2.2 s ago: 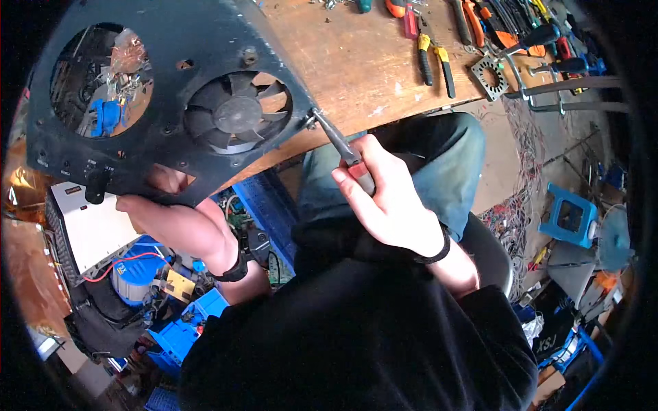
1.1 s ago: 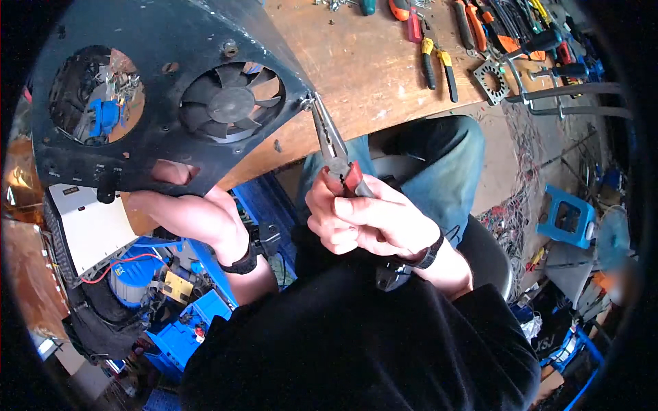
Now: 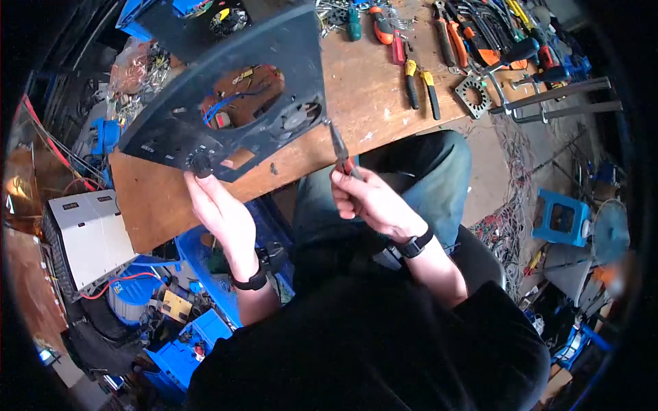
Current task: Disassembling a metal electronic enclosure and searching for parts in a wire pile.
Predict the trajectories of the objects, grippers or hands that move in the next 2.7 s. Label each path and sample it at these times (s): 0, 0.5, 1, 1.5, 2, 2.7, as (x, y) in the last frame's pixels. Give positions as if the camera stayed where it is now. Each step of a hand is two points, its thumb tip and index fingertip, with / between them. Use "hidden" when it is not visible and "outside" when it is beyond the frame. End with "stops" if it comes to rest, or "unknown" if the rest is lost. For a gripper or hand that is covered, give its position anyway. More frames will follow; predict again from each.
dark grey metal enclosure: (231, 87) (246, 128) (279, 100) (240, 91) (232, 101) (232, 101)
red-handled needle-nose pliers: (343, 159) (339, 178) (356, 160) (373, 127) (362, 141) (367, 158)
left hand: (197, 171)/(198, 155) (216, 182)/(199, 162) (250, 115)/(228, 82) (194, 189)/(220, 164) (204, 189)/(165, 160) (286, 114)/(279, 91)
right hand: (334, 172)/(340, 184) (332, 193)/(334, 202) (343, 177)/(345, 187) (354, 151)/(361, 158) (359, 154)/(355, 179) (351, 184)/(337, 169)

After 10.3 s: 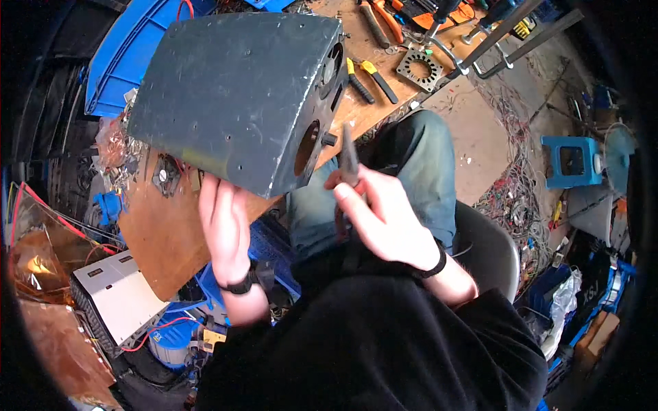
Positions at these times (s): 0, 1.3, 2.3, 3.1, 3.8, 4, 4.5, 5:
dark grey metal enclosure: (245, 98) (245, 98) (234, 74) outside outside outside outside outside
red-handled needle-nose pliers: (349, 173) (249, 193) (251, 195) (279, 57) (292, 44) (291, 41) hidden hidden
left hand: (222, 189)/(218, 167) (254, 214)/(249, 176) (262, 223)/(255, 183) (301, 90)/(293, 78) (326, 78)/(312, 60) (323, 73)/(306, 52) (330, 69)/(305, 43) (329, 61)/(306, 41)
right hand: (338, 193)/(335, 190) (346, 172)/(350, 166) (277, 133)/(251, 81) outside outside outside outside outside

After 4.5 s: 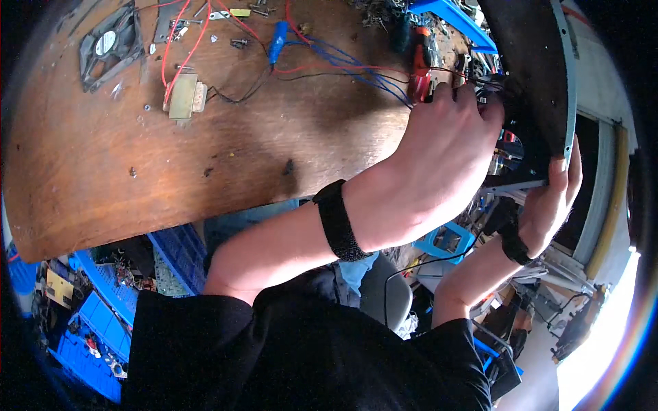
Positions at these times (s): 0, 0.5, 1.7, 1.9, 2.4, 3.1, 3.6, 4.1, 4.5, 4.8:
dark grey metal enclosure: (535, 87) (534, 87) (462, 65) (413, 63) (303, 26) (293, 27) (294, 29) (300, 27) (330, 33) (315, 31)
yellow-handled cutting pliers: (444, 132) (444, 132) (444, 132) (444, 132) (444, 132) (466, 229) (449, 169) (439, 175) (456, 190) (465, 237)
left hand: (464, 146)/(475, 108) (472, 142)/(476, 108) (430, 150)/(427, 138) (376, 184)/(381, 158) (313, 149)/(319, 127) (306, 146)/(308, 129) (291, 156)/(300, 145) (302, 104)/(315, 111) (338, 139)/(348, 133) (313, 138)/(328, 127)
right hand: (554, 149)/(562, 125) (554, 154)/(561, 124) (463, 189)/(507, 134) (387, 235)/(452, 171) (410, 145)/(433, 141) (427, 242)/(412, 230) (416, 178)/(421, 169) (409, 188)/(398, 187) (417, 203)/(410, 193) (417, 267)/(405, 238)

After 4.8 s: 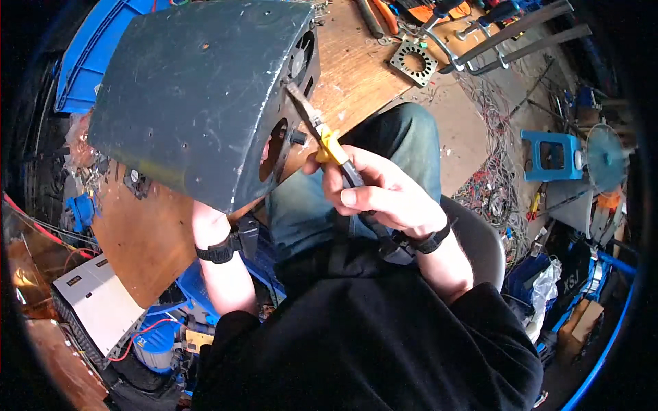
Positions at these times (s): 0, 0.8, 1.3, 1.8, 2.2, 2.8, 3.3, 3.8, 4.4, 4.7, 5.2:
yellow-handled cutting pliers: (329, 144) (294, 149) (291, 141) (300, 144) (304, 134) (374, 99) (361, 147) (358, 132) (351, 112) (345, 92) (336, 87)
left hand: (233, 154)/(256, 136) (240, 162)/(257, 139) (244, 161)/(259, 139) (250, 157)/(261, 133) (251, 147)/(262, 127) (257, 151)/(266, 132) (259, 149)/(272, 130) (264, 142)/(281, 124) (267, 138)/(281, 121) stops
right hand: (345, 203)/(327, 180) (277, 229)/(274, 187) (271, 212)/(281, 180) (281, 198)/(309, 181) (296, 181)/(317, 109) (373, 142)/(370, 92) (366, 154)/(352, 143) (374, 145)/(365, 117) (365, 88)/(347, 99) (355, 77)/(346, 73) (354, 78)/(352, 62)

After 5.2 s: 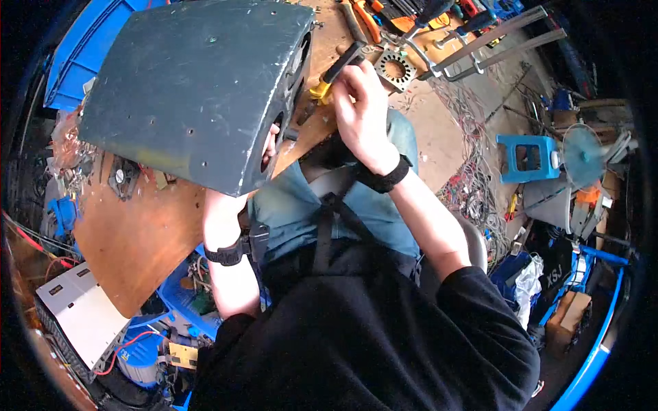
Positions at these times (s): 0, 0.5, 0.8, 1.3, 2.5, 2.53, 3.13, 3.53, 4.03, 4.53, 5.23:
dark grey metal enclosure: (204, 90) (203, 89) (201, 89) (202, 88) (197, 90) (198, 90) (199, 88) (199, 87) (198, 86) (187, 68) (195, 81)
yellow-handled cutting pliers: (322, 91) (326, 102) (383, 50) (349, 34) (298, 1) (300, 1) (294, 4) (320, 2) (302, 7) (233, 246) (264, 135)
left hand: (257, 135)/(268, 126) (257, 135)/(269, 124) (258, 137)/(268, 127) (260, 139)/(267, 125) (254, 140)/(263, 126) (255, 140)/(263, 126) (259, 132)/(265, 123) (261, 132)/(264, 121) (253, 135)/(259, 120) (239, 170)/(255, 153) (227, 147)/(243, 131)
right hand: (339, 83)/(338, 68) (326, 83)/(315, 87) (385, 10)/(361, 15) outside outside outside outside outside outside (197, 211)/(147, 191) (272, 209)/(235, 203)

